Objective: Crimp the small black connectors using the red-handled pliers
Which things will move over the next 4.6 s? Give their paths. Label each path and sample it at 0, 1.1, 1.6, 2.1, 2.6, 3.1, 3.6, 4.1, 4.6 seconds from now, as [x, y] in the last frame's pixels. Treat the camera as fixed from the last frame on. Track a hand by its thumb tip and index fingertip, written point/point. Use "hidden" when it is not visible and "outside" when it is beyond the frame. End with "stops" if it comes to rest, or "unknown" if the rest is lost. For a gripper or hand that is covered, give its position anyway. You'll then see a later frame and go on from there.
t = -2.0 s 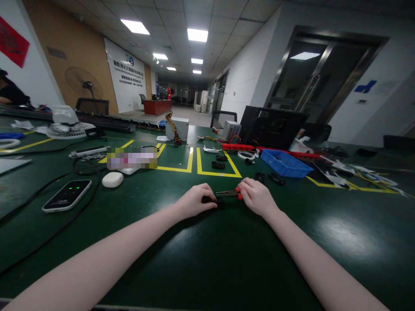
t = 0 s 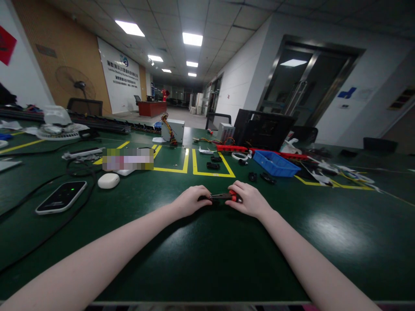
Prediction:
right hand: [226, 200]/[228, 192] [231, 200]/[233, 200] stops

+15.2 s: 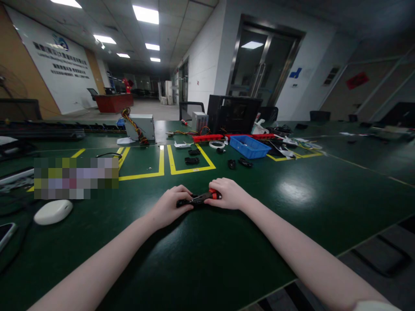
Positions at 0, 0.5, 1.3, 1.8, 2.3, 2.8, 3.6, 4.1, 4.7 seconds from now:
right hand: [205, 201]/[213, 195] [207, 201]/[215, 194] [206, 201]/[214, 192] [205, 200]/[212, 191] [207, 192]/[211, 190] [212, 184]/[213, 189] [209, 186]/[212, 193] [209, 188]/[213, 194] [212, 185]/[216, 191]

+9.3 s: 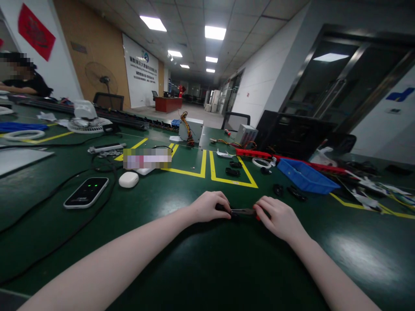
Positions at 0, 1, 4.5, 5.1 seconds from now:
red-handled pliers: [255, 212] [253, 211] [264, 215] [264, 215]

